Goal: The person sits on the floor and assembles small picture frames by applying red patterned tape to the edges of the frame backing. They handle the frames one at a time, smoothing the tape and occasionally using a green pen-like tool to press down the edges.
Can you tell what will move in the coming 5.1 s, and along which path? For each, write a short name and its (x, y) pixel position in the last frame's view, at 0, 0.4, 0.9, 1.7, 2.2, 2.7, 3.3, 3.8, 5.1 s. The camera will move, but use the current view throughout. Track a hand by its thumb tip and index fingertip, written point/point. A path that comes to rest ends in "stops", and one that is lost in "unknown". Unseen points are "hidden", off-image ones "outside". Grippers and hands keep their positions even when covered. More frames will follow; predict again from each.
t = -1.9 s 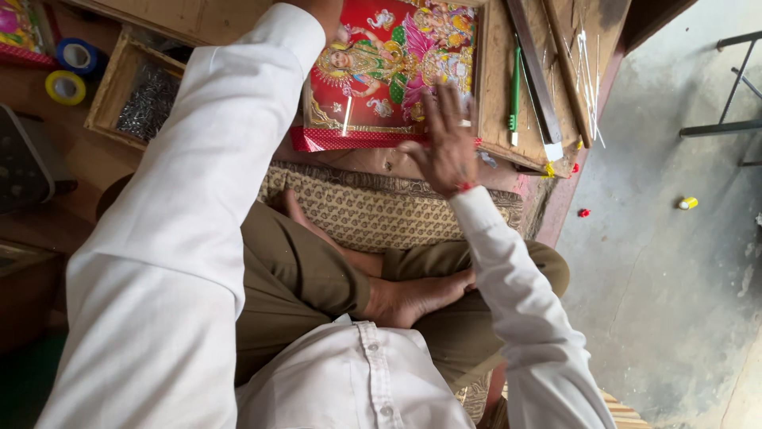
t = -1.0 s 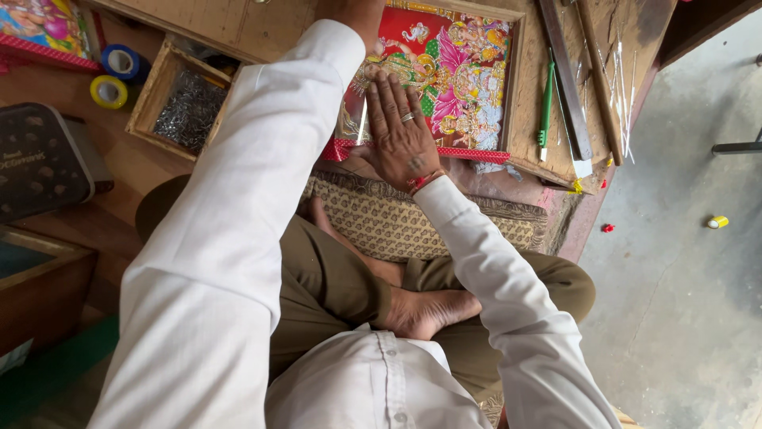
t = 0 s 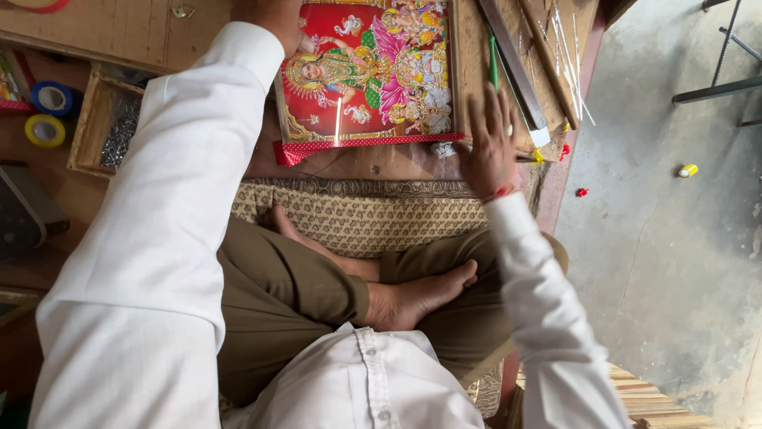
deity picture frame: (369, 69) (371, 81) (401, 94) (358, 151) (371, 159) (381, 180) (377, 167) (363, 168) (377, 159)
red patterned tape roll: (286, 154) (291, 165) (434, 261) (466, 214) (485, 187) (484, 193) (490, 184) (480, 176) (494, 182)
left hand: (316, 37)/(304, 6) (317, 63)/outside (337, 109)/(258, 9) (308, 151)/(288, 136) (290, 136)/(290, 144) (290, 141)/(290, 150) (323, 169)/(334, 134) (432, 179)/(453, 161) (288, 160)/(283, 143)
right hand: (446, 140)/(471, 94) (378, 134)/(373, 129) (448, 160)/(447, 131) (389, 160)/(392, 133) (387, 145)/(400, 146) (345, 179)/(335, 165) (347, 170)/(344, 139) (497, 162)/(483, 155) (467, 157)/(495, 135)

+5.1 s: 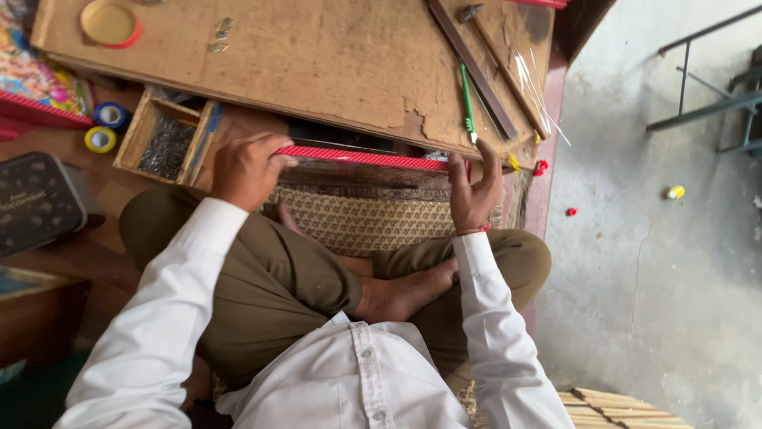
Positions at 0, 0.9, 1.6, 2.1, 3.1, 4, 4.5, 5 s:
deity picture frame: (367, 160) (355, 99) (351, 81) (350, 79) (350, 91) (351, 94) (351, 95) (348, 86)
red patterned tape roll: (466, 172) (400, 196) (390, 175) (393, 173) hidden hidden hidden hidden
left hand: (291, 158)/(287, 144) (309, 151)/(312, 150) (313, 140)/(295, 130) (385, 198)/(390, 182) (289, 159)/(281, 150) (291, 149)/(285, 152) (292, 151)/(286, 153) (298, 158)/(298, 160)
right hand: (446, 160)/(470, 142) (412, 121)/(404, 125) (401, 136)/(393, 140) (398, 135)/(390, 135) (415, 158)/(416, 143) (404, 159)/(406, 156) (408, 152)/(413, 143) (327, 145)/(338, 145)

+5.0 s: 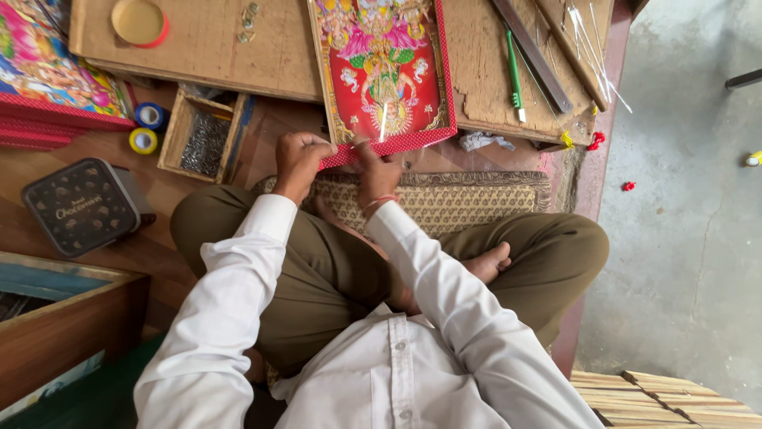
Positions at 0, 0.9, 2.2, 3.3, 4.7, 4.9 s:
deity picture frame: (381, 66) (408, 78) (397, 142) (414, 138) (366, 139) (392, 133)
red patterned tape roll: hidden (432, 204) hidden hidden (471, 130) (471, 128)
left hand: (332, 146)/(332, 148) (332, 105)/(287, 74) (397, 133)/(396, 124) (409, 120)/(389, 127) (317, 106)/(319, 113) (315, 111)/(319, 118)
right hand: (361, 132)/(372, 129) (431, 171)/(427, 160) (432, 134)/(417, 129) (449, 110)/(453, 108) (368, 132)/(363, 119) (345, 147)/(323, 129)

